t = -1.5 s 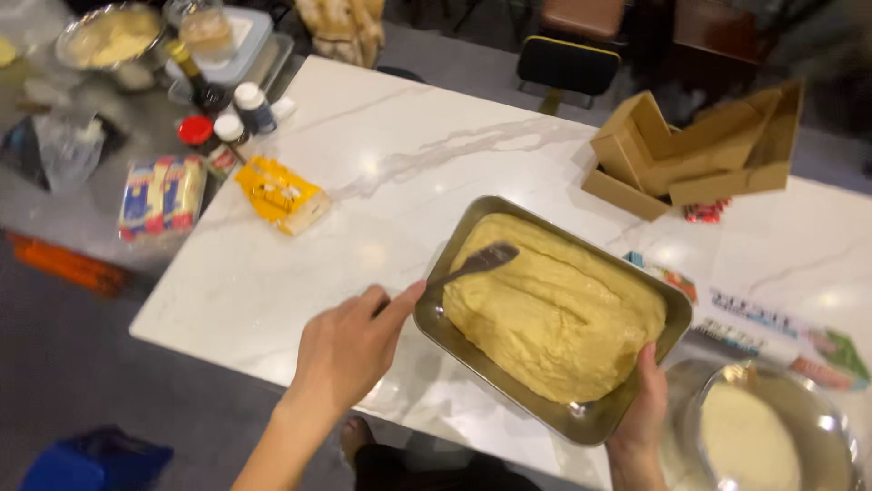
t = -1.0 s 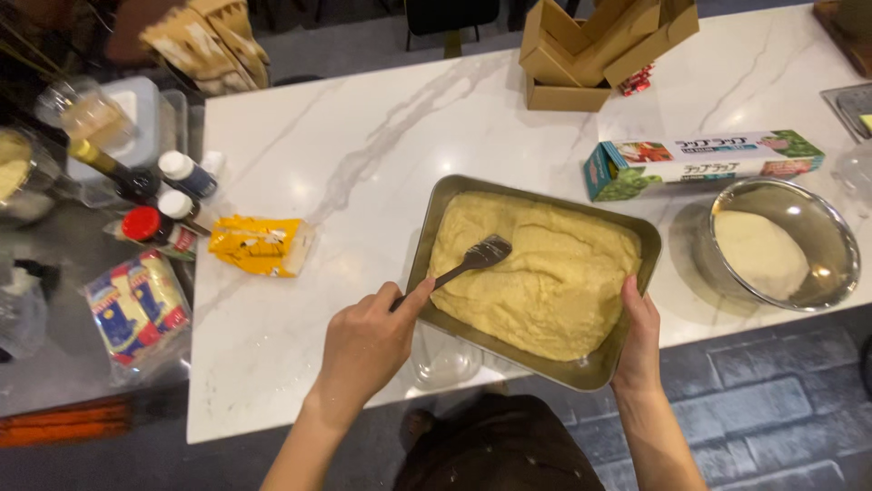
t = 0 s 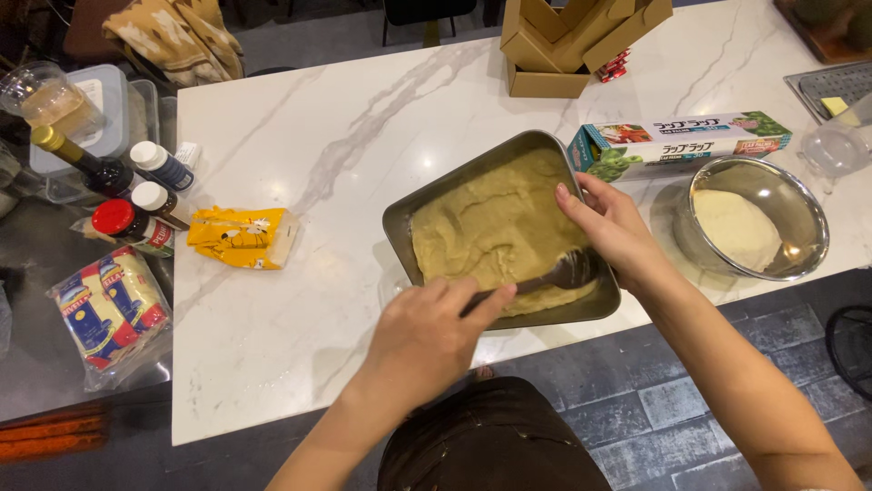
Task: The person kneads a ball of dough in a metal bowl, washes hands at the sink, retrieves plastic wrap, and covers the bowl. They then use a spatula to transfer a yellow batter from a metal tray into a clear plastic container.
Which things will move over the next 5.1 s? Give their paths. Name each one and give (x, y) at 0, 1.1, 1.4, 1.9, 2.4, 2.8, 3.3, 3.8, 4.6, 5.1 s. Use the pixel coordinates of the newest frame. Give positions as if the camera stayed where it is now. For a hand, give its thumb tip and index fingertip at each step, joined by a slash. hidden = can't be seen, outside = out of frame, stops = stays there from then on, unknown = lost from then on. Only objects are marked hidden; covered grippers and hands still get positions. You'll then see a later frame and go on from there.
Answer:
rectangular metal tray: (501, 232) (488, 240) (488, 245) (484, 251) (488, 255) (481, 262) (480, 258) (465, 269) (467, 279) (478, 280)
dark spatula: (531, 284) (500, 321) (451, 315) (461, 284) (427, 309) (380, 259) (403, 294) (435, 317) (359, 276) (377, 286)
left hand: (468, 329)/(505, 287) (439, 383)/(463, 344) (396, 382)/(416, 343) (418, 337)/(430, 303) (396, 349)/(406, 321) (354, 311)/(357, 289) (371, 331)/(377, 312) (392, 363)/(402, 340) (331, 315)/(337, 298) (350, 326)/(353, 304)
right hand: (558, 190)/(554, 180) (542, 205)/(543, 188) (542, 217)/(543, 196) (538, 221)/(541, 194) (542, 232)/(545, 198) (534, 248)/(541, 205) (540, 257)/(554, 208) (520, 277)/(539, 222) (526, 294)/(548, 238) (537, 289)/(558, 237)

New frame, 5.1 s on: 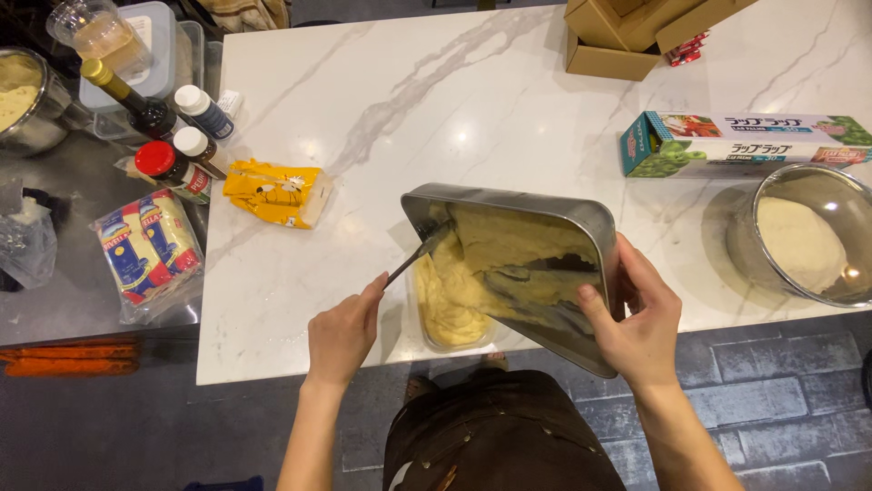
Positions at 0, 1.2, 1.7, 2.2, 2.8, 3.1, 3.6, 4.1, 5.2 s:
rectangular metal tray: (518, 269) (506, 259) (523, 250) (553, 245) (549, 244) (543, 241) (563, 221) (530, 239) (524, 252)
dark spatula: (410, 261) (430, 284) (437, 294) (430, 317) (441, 305) (466, 311) (427, 334) (469, 296) (500, 198)
left hand: (379, 298)/(385, 276) (385, 309)/(398, 293) (395, 327)/(403, 309) (402, 368)/(403, 343) (422, 353)/(422, 331) (442, 357)/(446, 334) (408, 379)/(408, 357) (435, 346)/(440, 315) (425, 245)/(483, 194)
right hand: (580, 287)/(611, 234) (576, 288)/(604, 230) (599, 278)/(634, 229) (634, 279)/(669, 243) (632, 244)/(636, 217) (631, 235)/(621, 217) (659, 221)/(637, 211) (614, 234)/(621, 199) (601, 240)/(613, 197)

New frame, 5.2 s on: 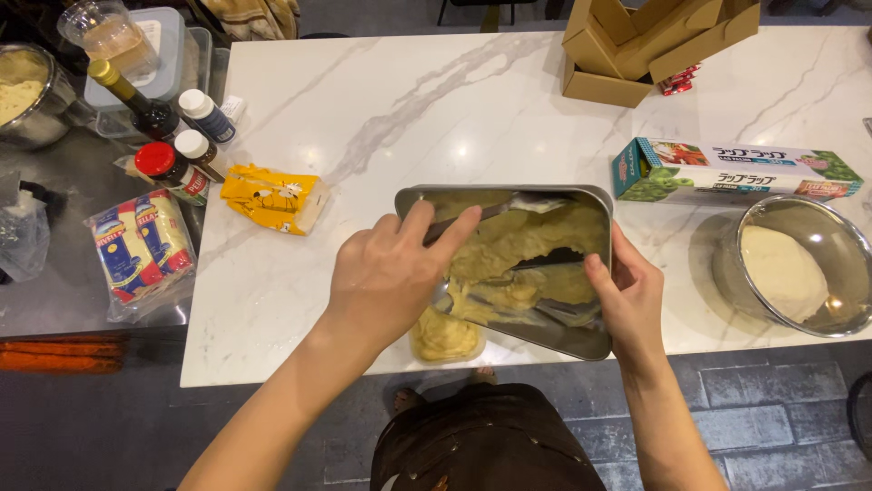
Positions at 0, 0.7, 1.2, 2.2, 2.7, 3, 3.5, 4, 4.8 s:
rectangular metal tray: (512, 266) (523, 273) (531, 268) (525, 266) (523, 272) (524, 270) (518, 264) (509, 267) (507, 257)
dark spatula: (488, 213) (438, 224) (484, 264) (441, 281) (426, 269) (412, 287) (419, 292) (510, 322) hidden
left hand: (415, 255)/(471, 208) (382, 265)/(422, 224) (425, 308)/(470, 260) (404, 313)/(431, 280) (387, 308)/(405, 278) (381, 308)/(399, 281) (386, 318)/(397, 296) (469, 361)/(492, 330) (449, 379)/(467, 353)
right hand: (586, 257)/(599, 216) (602, 270)/(615, 230) (611, 266)/(621, 229) (604, 265)/(620, 223) (602, 271)/(619, 225) (603, 273)/(618, 227) (598, 275)/(615, 230) (581, 270)/(601, 222) (574, 264)/(598, 217)

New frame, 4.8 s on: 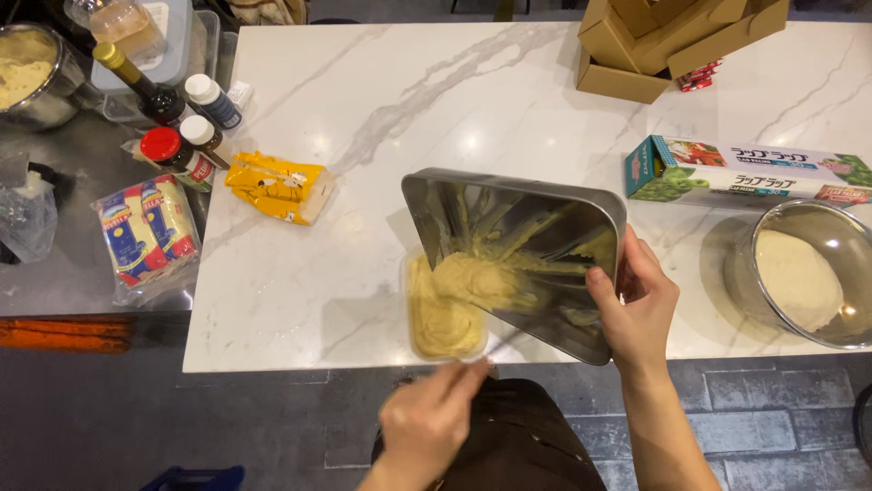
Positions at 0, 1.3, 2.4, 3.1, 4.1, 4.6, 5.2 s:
rectangular metal tray: (519, 258) (495, 266) (477, 274) (486, 275) (499, 270) (498, 276) (498, 268)
dark spatula: hidden (432, 307) (442, 292) (451, 290) (428, 279) (427, 281) (422, 296)
left hand: (454, 378)/(474, 354) (408, 339)/(411, 317) (427, 312)/(432, 287) (433, 324)/(438, 291) (414, 287)/(415, 282) (406, 290)/(412, 281) (391, 311)/(400, 300)
right hand: (589, 268)/(616, 220) (564, 292)/(591, 233) (535, 315)/(562, 248) (545, 307)/(575, 246) (568, 315)/(595, 250) stops

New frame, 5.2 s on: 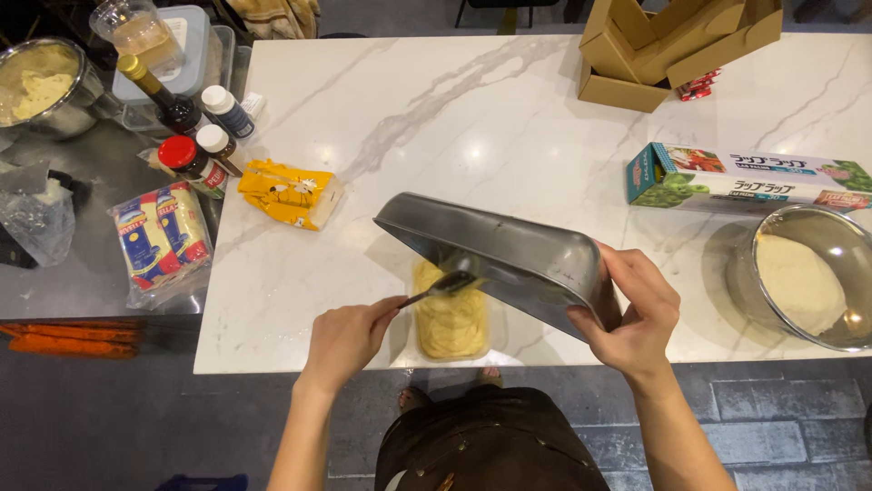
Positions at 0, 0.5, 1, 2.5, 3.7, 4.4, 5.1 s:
rectangular metal tray: (496, 263) (497, 256) (576, 260) (604, 253) (613, 274) (669, 278) (641, 287)
dark spatula: (424, 293) (414, 304) (422, 320) (488, 318) (570, 316) (526, 294) (487, 275)
left hand: (393, 308)/(402, 298) (387, 315)/(397, 303) (390, 354)/(398, 333) (471, 376)/(466, 366) (512, 353)/(540, 324) (505, 244)/(534, 207) (456, 316)/(457, 291)
right hand: (566, 306)/(592, 243) (570, 301)/(602, 241) (659, 325)/(662, 319) (700, 275)/(653, 267) (741, 262)/(711, 231) (787, 277)/(826, 188) (771, 294)/(785, 226)

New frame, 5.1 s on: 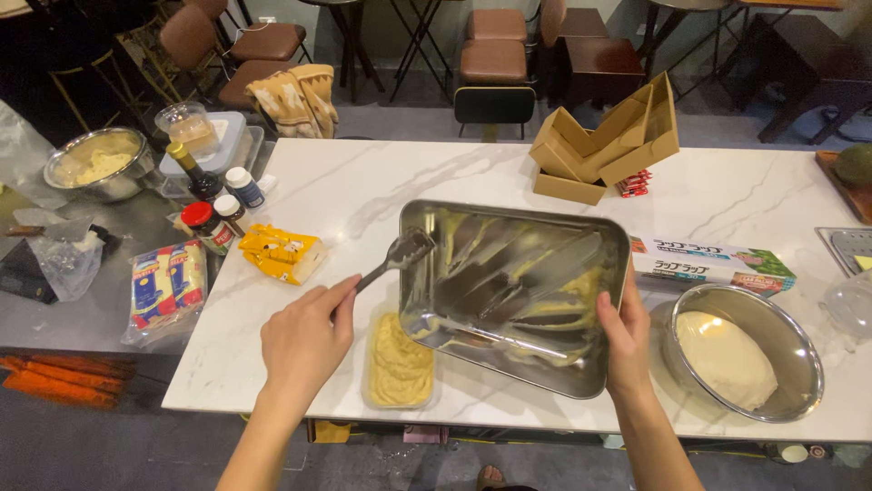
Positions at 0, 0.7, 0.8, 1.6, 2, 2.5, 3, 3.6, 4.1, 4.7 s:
rectangular metal tray: (512, 295) (499, 309) (498, 309) (479, 296) (502, 293) (486, 296) (477, 290) (480, 297) (472, 309) (468, 308)
dark spatula: (381, 269) (436, 254) (457, 253) (498, 256) (518, 258) hidden hidden hidden (534, 277) (535, 317)
left hand: (352, 296)/(358, 280) (411, 268)/(423, 251) (427, 271)/(444, 250) (525, 326)/(513, 326) (468, 266)/(465, 262) (481, 286)/(476, 284) (493, 298)/(481, 304) (513, 285)/(499, 286) (496, 269)/(489, 265) (501, 309)/(491, 306)
right hand: (599, 295)/(614, 248) (582, 317)/(610, 258) (577, 317)/(606, 257) (566, 310)/(586, 254) (583, 291)/(584, 249) (570, 298)/(574, 253) (569, 294)/(560, 267) (588, 303)/(564, 277) (584, 302)/(551, 264) (583, 302)/(550, 269)

